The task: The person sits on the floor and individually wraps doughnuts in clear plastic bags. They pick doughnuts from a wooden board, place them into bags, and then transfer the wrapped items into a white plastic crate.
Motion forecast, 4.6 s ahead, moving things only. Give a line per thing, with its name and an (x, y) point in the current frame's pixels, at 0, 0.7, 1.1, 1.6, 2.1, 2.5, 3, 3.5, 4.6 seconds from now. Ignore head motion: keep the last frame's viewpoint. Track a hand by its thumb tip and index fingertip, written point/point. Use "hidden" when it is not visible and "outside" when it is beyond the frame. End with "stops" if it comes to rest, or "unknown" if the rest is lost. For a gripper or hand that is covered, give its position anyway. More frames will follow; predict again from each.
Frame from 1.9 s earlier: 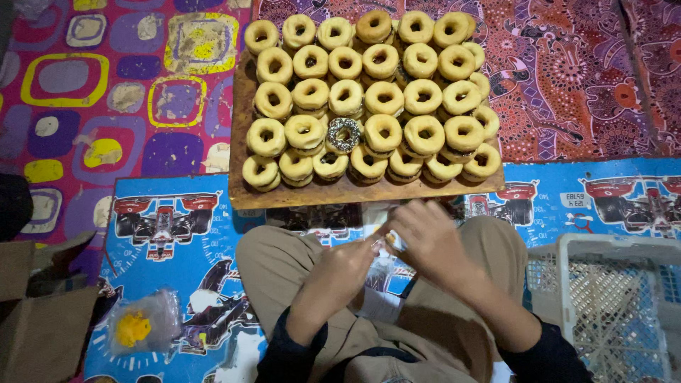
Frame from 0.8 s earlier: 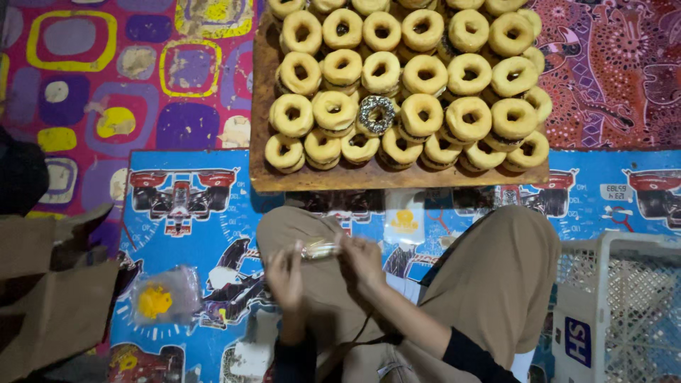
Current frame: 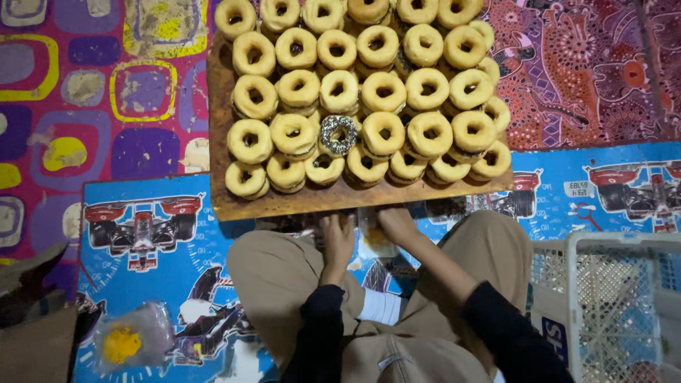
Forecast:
chocolate sprinkle doughnut: (384, 133) (384, 133) (375, 129) (375, 234) (348, 217) (400, 296) (379, 275) (356, 254) (328, 237)
clear bag with yellow logo: (376, 234) (403, 222) (288, 197) (342, 224) (352, 243) (407, 311) (383, 290) (359, 268) (326, 237)
left hand: (354, 218)/(342, 214) (356, 256)/(346, 204) (262, 195)/(272, 178) (310, 210)/(322, 188) (340, 220)/(351, 182) (394, 265)/(399, 248) (391, 286)/(383, 283) (366, 292)/(330, 257) (316, 239)/(306, 240)
right hand: (375, 222)/(373, 212) (380, 261)/(381, 217) (363, 144)/(392, 107) (371, 253)/(438, 201) (366, 252)/(389, 226) (390, 254)/(401, 236) (394, 275)/(401, 265) (357, 279)/(382, 223) (369, 226)/(371, 220)

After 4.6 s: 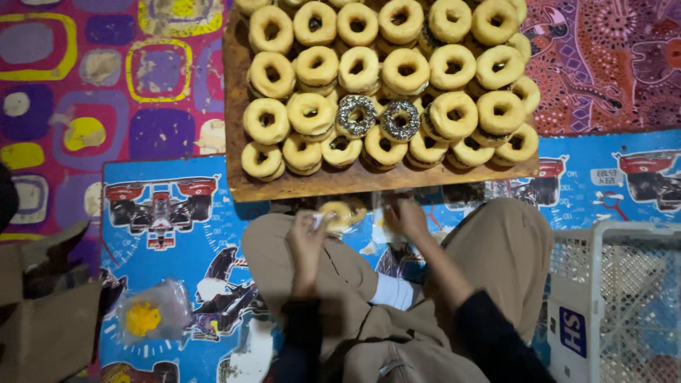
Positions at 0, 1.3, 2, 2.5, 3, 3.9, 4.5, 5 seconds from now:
chocolate sprinkle doughnut: (340, 215) hidden hidden hidden (348, 206) (348, 206) (348, 206) (413, 230)
chocolate sprinkle doughnut: (454, 115) (461, 115) (389, 207) (376, 195) (424, 299) (338, 267) (307, 256) (351, 207)
clear bag with yellow logo: (338, 215) hidden hidden hidden (348, 206) (348, 206) (348, 206) (413, 230)
clear bag with yellow logo: (387, 222) (335, 170) (373, 191) (373, 187) (418, 286) (338, 259) (308, 255) (351, 207)
left hand: (328, 216)/(318, 217) (311, 163)/(313, 154) (333, 185)/(357, 153) (361, 183)/(379, 161) (405, 261)/(404, 258) (314, 240)/(321, 229) (294, 263)/(269, 256) (342, 194)/(338, 204)
right hand: (383, 207)/(384, 200) (428, 145)/(455, 119) (388, 233)/(455, 181) (394, 252)/(390, 257) (419, 277)/(409, 251) (340, 271)/(335, 232) (325, 259)/(329, 263) (345, 199)/(364, 193)

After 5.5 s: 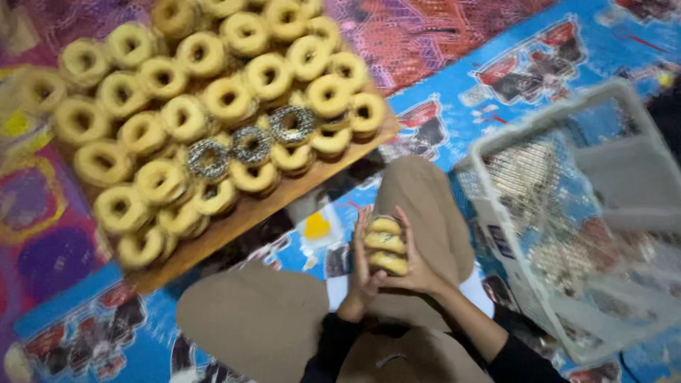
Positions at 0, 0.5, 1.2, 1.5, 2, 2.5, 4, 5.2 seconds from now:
doughnut in clear bag: (387, 263) (508, 174) (450, 166) stops
chocolate sprinkle doughnut: (385, 244) (515, 168) (453, 158) hidden hidden hidden hidden hidden
chocolate sprinkle doughnut: (384, 227) (524, 162) (462, 154) hidden hidden hidden hidden hidden
chocolate sprinkle doughnut: (329, 96) (329, 96) (329, 96) (329, 96) (329, 96) (329, 96) (254, 250) (247, 290)
clear bag with yellow logo: (385, 244) (515, 168) (453, 158) hidden hidden hidden hidden hidden
clear bag with yellow logo: (384, 227) (524, 162) (462, 154) hidden hidden hidden hidden hidden
clear bag with yellow logo: (317, 227) (317, 227) (317, 227) (317, 227) (312, 239) (314, 237) (238, 258) (238, 297)
left hand: (386, 278)/(364, 214) (498, 230)/(522, 222) (467, 230)/(481, 205) (360, 263)/(346, 248) (293, 256)/(279, 255) (274, 271)/(260, 239) (236, 289)/(232, 233) (216, 339)/(183, 315)
right hand: (379, 282)/(402, 211) (491, 181)/(530, 149) (465, 156)/(474, 137) (336, 236)/(334, 224) (299, 226)/(295, 216) (309, 294)/(289, 249) (276, 317)/(252, 307) (306, 299)/(265, 275)

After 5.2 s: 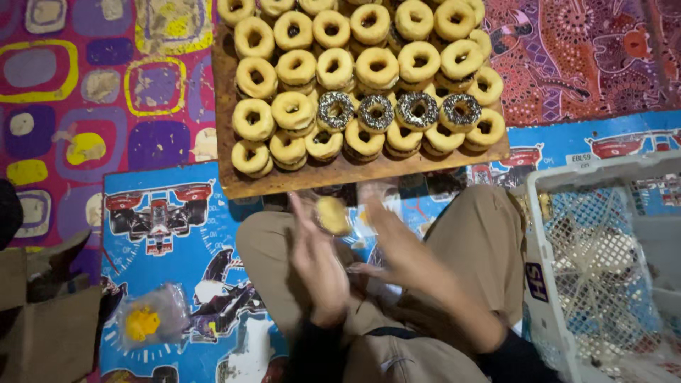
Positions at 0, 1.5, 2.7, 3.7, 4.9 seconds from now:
chocolate sprinkle doughnut: (461, 112) (461, 112) (479, 129) (357, 200) (351, 247)
clear bag with yellow logo: (372, 216) (370, 214) (329, 187) (347, 195) (351, 245)
left hand: (322, 226)/(303, 197) (347, 198)/(337, 196) (303, 177)/(318, 171) (339, 190)/(345, 161) (345, 236)/(353, 232)
right hand: (381, 245)/(374, 201) (378, 202)/(379, 198) (460, 143)/(501, 120) (399, 223)/(387, 201) (430, 220)/(431, 210)

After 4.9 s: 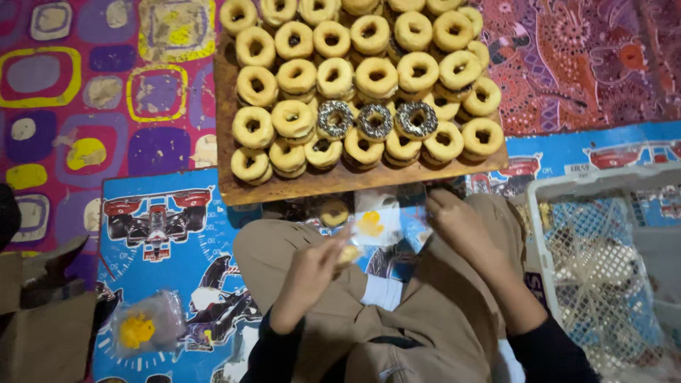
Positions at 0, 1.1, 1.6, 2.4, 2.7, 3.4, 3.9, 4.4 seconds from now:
chocolate sprinkle doughnut: (347, 254) (307, 238) (305, 250) (331, 210) stops
chocolate sprinkle doughnut: (416, 119) (416, 119) (416, 119) (416, 119) (416, 119) (416, 119) (416, 119) (351, 219)
clear bag with yellow logo: (347, 252) (302, 233) (299, 244) (331, 209) stops
clear bag with yellow logo: (372, 223) (372, 223) (372, 223) (372, 223) (364, 218) (413, 211) (293, 190) (336, 210)
left hand: (342, 243)/(350, 239) (294, 207)/(294, 208) (286, 231)/(286, 230) (322, 212)/(318, 203) (344, 223)/(335, 216) (428, 256)/(427, 236) (267, 187)/(280, 178) (298, 198)/(317, 177)
right hand: (427, 227)/(428, 217) (325, 206)/(324, 208) (321, 222)/(320, 220) (393, 208)/(393, 196) (367, 210)/(370, 173) (404, 238)/(403, 213) (408, 142)/(441, 101) (354, 236)/(386, 188)

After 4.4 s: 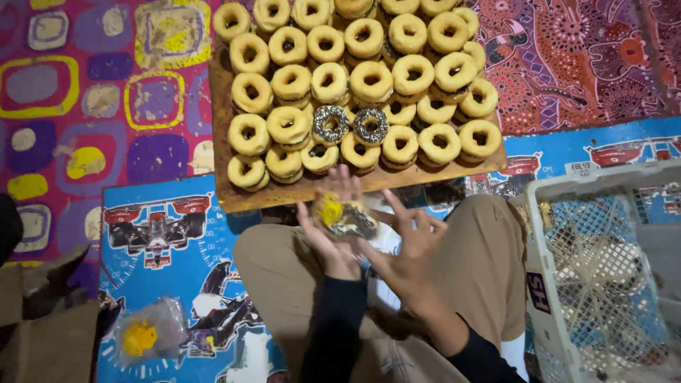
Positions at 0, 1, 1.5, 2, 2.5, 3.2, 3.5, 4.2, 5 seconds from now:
chocolate sprinkle doughnut: hidden hidden hidden hidden hidden hidden hidden (481, 242) (585, 190)
chocolate sprinkle doughnut: (330, 212) (330, 212) (330, 212) (330, 212) (330, 212) (330, 212) (373, 215) (491, 224) (562, 208)
chocolate sprinkle doughnut: (352, 221) (383, 278) (376, 287) (302, 231) (338, 267) (307, 262) (336, 216) (469, 222) hidden
clear bag with yellow logo: hidden hidden hidden hidden hidden hidden hidden (481, 242) (585, 190)
clear bag with yellow logo: (330, 212) (330, 212) (330, 212) (330, 212) (330, 212) (330, 212) (373, 215) (491, 224) (562, 208)
clear bag with yellow logo: (336, 213) (387, 286) (376, 290) (298, 232) (328, 261) (303, 254) (334, 210) (532, 199) hidden
left hand: (298, 200)/(317, 179) (376, 258)/(375, 254) (367, 262)/(365, 263) (282, 244)/(270, 219) (319, 222)/(327, 224) (289, 265)/(271, 260) (322, 216)/(306, 212) (442, 242)/(445, 216) (407, 213)/(405, 206)
right hand: (355, 239)/(387, 191) (386, 263)/(368, 240) (378, 270)/(360, 249) (387, 247)/(390, 209) (339, 249)/(333, 223) (322, 269)/(324, 276) (338, 214)/(350, 216) (470, 248)/(482, 218) (557, 191)/(592, 180)

